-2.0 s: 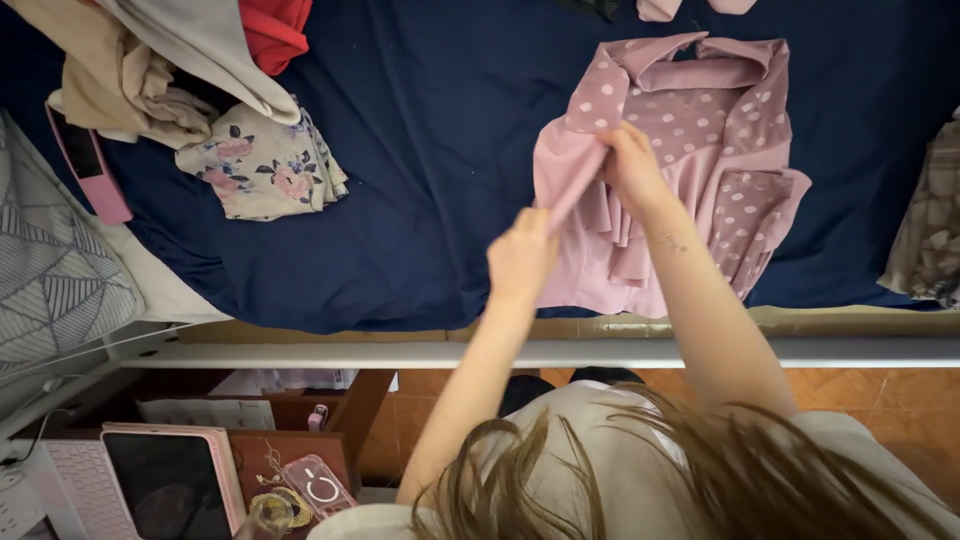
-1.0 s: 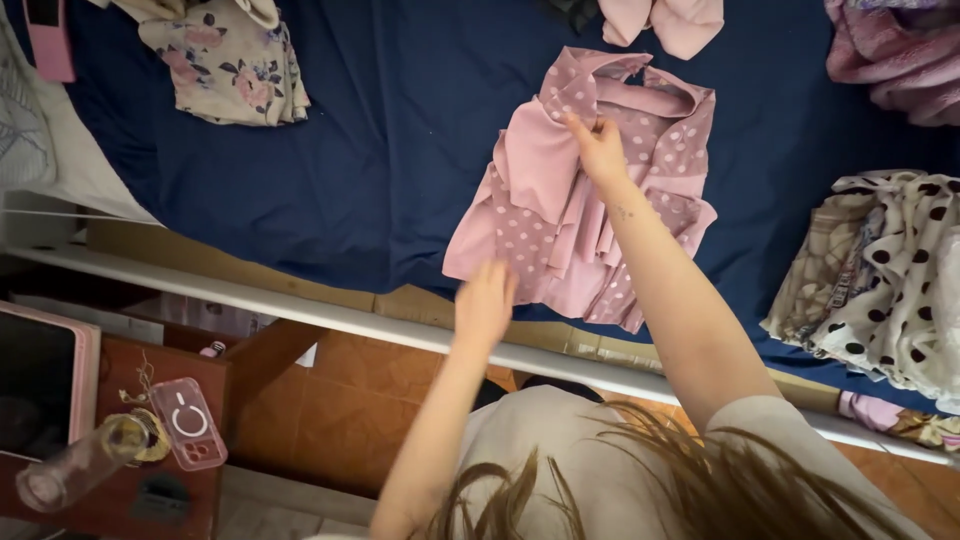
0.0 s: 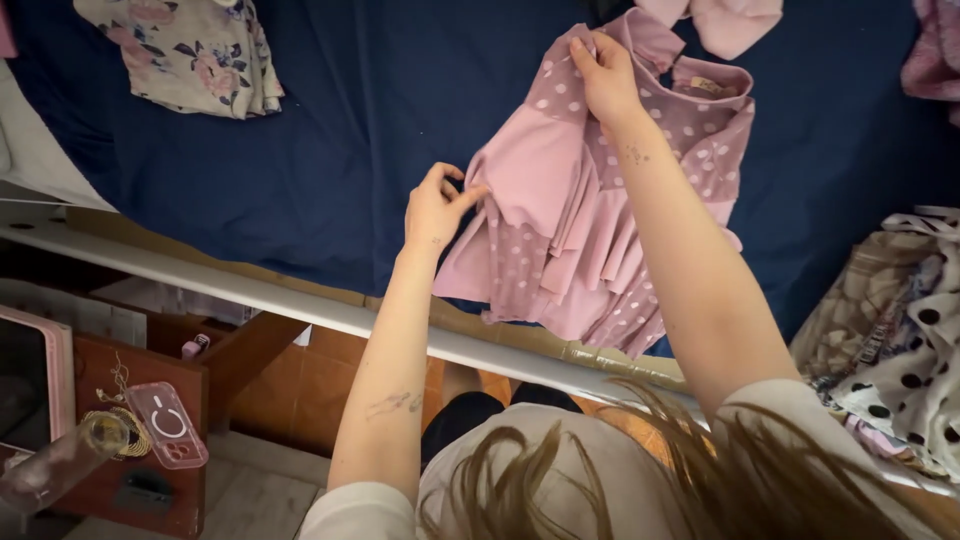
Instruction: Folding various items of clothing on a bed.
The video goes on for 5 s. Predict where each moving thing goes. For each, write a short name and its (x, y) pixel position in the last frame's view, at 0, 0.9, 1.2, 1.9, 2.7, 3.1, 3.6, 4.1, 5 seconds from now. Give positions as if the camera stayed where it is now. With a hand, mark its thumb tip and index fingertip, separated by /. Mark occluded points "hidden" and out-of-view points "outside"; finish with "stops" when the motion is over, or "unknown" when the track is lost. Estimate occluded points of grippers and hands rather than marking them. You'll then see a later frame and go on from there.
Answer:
mauve-pink polka-dot blouse: (607, 195) (602, 211) (584, 226) (592, 255) (597, 228) (581, 217) (612, 222) (665, 234) (699, 256)
left hand: (483, 185)/(458, 183) (480, 249)/(465, 240) (483, 291)/(465, 277) (492, 324)/(498, 321) (490, 330)/(479, 304) (464, 304)/(441, 277) (483, 317)/(466, 286) (672, 385)/(681, 367) (656, 270)/(628, 268)
right hand: (573, 38)/(566, 46) (510, 338)/(518, 350) (488, 327)/(501, 322) (475, 408)/(484, 397) (497, 256)/(498, 246) (444, 206)/(501, 182) (541, 213)/(541, 193) (714, 269)/(693, 256) (730, 293)/(719, 276)

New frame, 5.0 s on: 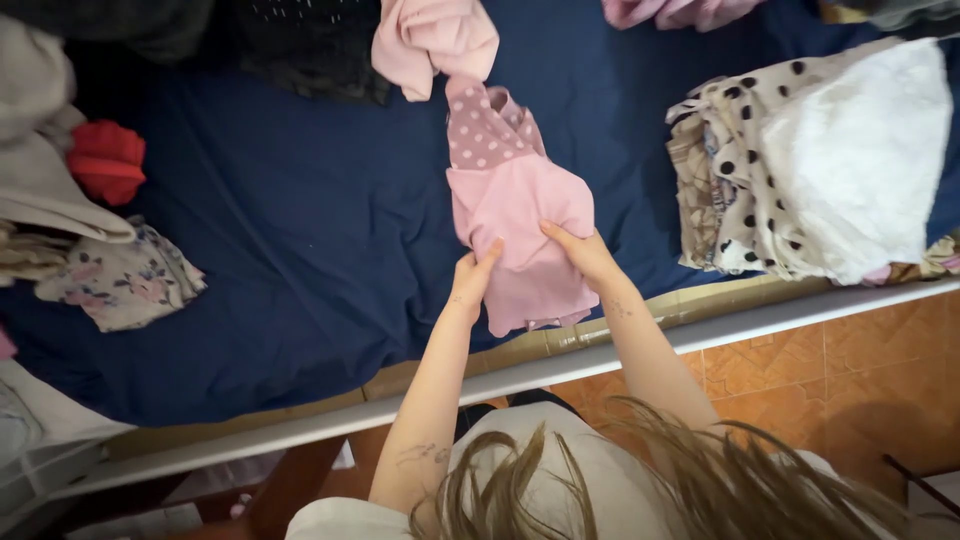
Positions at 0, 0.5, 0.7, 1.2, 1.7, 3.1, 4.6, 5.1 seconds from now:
mauve-pink polka-dot blouse: (521, 210) (566, 264) (599, 279) (757, 346) outside outside (709, 236) (729, 183)
left hand: (497, 238)/(492, 248) (560, 284)/(543, 270) (608, 298)/(559, 253) (805, 413)/(842, 349) outside outside (628, 338)/(628, 330) (453, 485)/(455, 472)
right hand: (544, 223)/(545, 216) (635, 272)/(684, 244) (699, 310)/(737, 273) (867, 486)/outside outside outside (800, 272)/(799, 260) (532, 440)/(519, 440)

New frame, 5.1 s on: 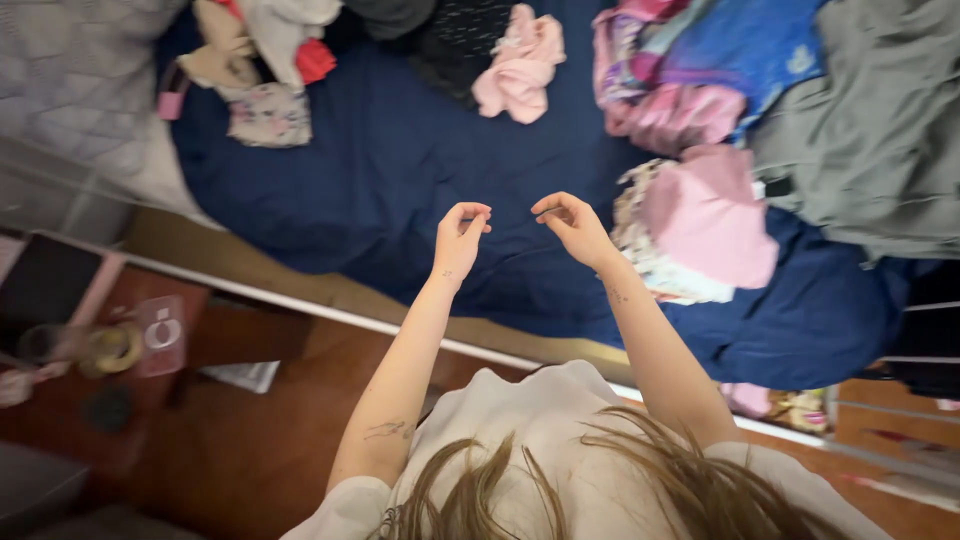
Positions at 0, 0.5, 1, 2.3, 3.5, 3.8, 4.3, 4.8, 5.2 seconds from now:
pale pink camisole with tie straps: (519, 64) (519, 64) (519, 64) (504, 136) (741, 413) (772, 443) (833, 472) (817, 449) (794, 418)
left hand: (483, 214)/(488, 210) (387, 233)/(393, 230) (408, 167)/(414, 165) (496, 131)/(506, 128) (877, 344)/(878, 353) (918, 407)/(920, 408) outside outside (911, 374)/(920, 345)
right hand: (545, 216)/(537, 210) (455, 257)/(446, 252) (488, 181)/(481, 175) (479, 158)/(479, 146) (849, 374)/(856, 368) (912, 433)/(905, 426) (950, 439)/outside (944, 436)/(935, 442) (886, 371)/(893, 367)

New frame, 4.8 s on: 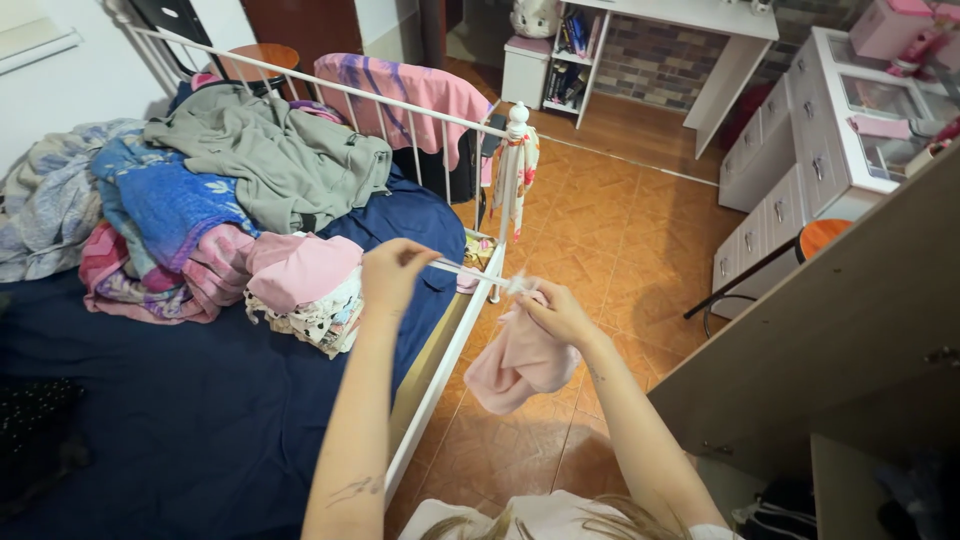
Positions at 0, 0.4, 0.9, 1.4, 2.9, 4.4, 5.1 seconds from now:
pale pink camisole with tie straps: (521, 357) (486, 360) (448, 374) (437, 332) (411, 361) (443, 347) (434, 384)
left hand: (437, 254)/(429, 253) (467, 300)/(450, 281) (425, 295)/(411, 295) (426, 295)/(416, 299) (397, 292)/(408, 286) (440, 317)/(437, 315) (459, 316)/(463, 314)
right hand: (517, 297)/(522, 300) (464, 307)/(465, 298) (455, 317)/(450, 307) (467, 290)/(465, 284) (503, 332)/(494, 321) (477, 300)/(487, 267) (463, 321)/(469, 295)

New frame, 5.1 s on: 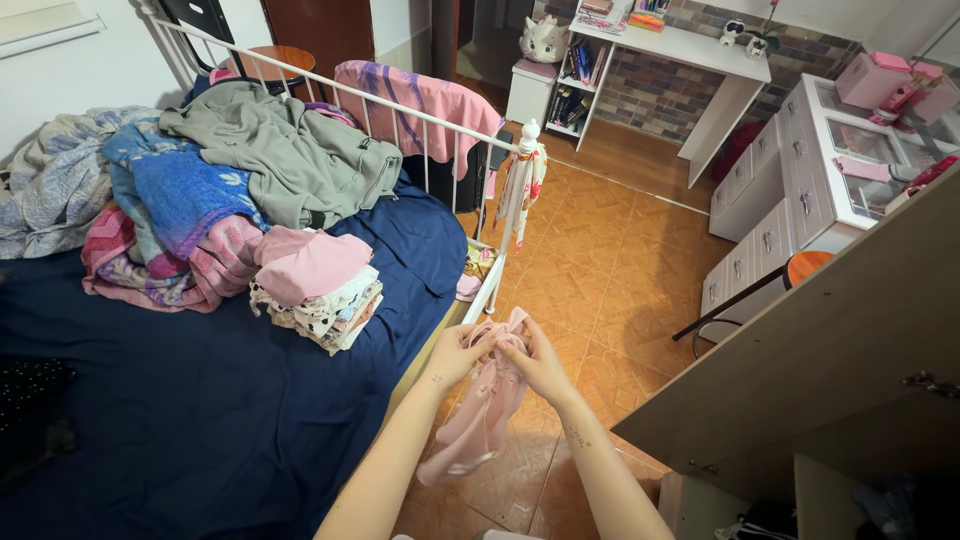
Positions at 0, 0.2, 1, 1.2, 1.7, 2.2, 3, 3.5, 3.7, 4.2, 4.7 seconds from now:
pale pink camisole with tie straps: (482, 408) (497, 411) (480, 392) (472, 393) (492, 404) (510, 386) (462, 405) (465, 401) (456, 390) (471, 397) (527, 397)
left hand: (496, 338)/(498, 337) (491, 339)/(491, 337) (487, 336)/(486, 338) (486, 334)/(481, 341) (436, 297)/(434, 307) (439, 305)/(454, 314) (475, 337)/(486, 342) (451, 324)/(464, 330) (449, 313)/(458, 318) (475, 328)/(476, 311) (412, 301)/(422, 304)
right hand: (501, 344)/(506, 318) (504, 343)/(511, 316) (493, 352)/(497, 316) (488, 355)/(492, 324) (517, 335)/(525, 310) (515, 336)/(520, 306) (512, 351)/(504, 326) (609, 305)/(608, 305) (656, 303)/(659, 301) (543, 322)/(539, 311) (659, 299)/(607, 327)

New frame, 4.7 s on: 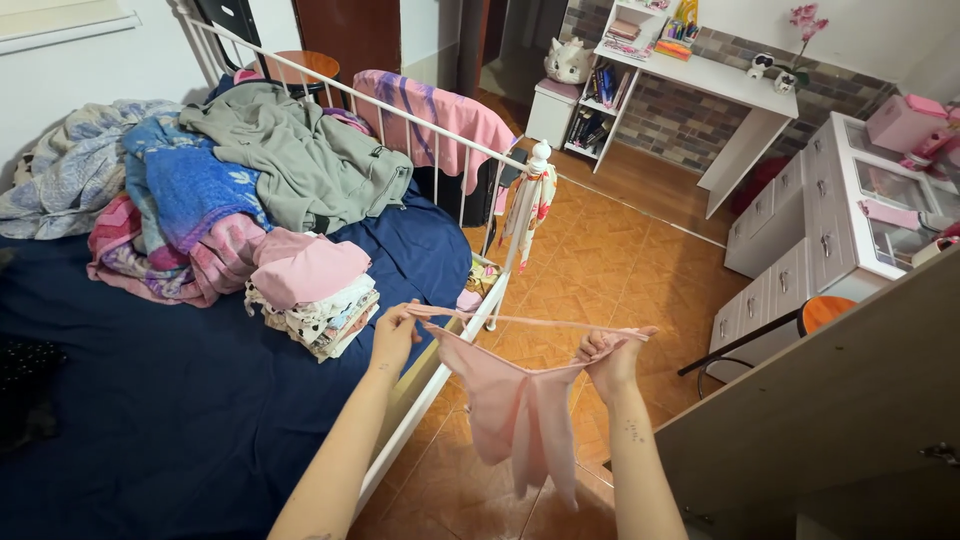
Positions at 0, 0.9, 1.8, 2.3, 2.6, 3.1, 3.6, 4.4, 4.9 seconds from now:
pale pink camisole with tie straps: (521, 415) (424, 395) (145, 402) (142, 442) (138, 498) (163, 498) (163, 481) (144, 485) (177, 465)
left hand: (413, 309)/(424, 313) (306, 302)/(329, 314) (59, 426)/(99, 424) outside outside outside (259, 538)/outside (200, 523)/(167, 478) (192, 523)/(176, 487)
right hand: (661, 327)/(607, 351) (522, 305)/(512, 349) (247, 332)/(243, 317) (245, 520)/(245, 535) outside outside outside (213, 484)/(189, 457) (201, 531)/(202, 508)

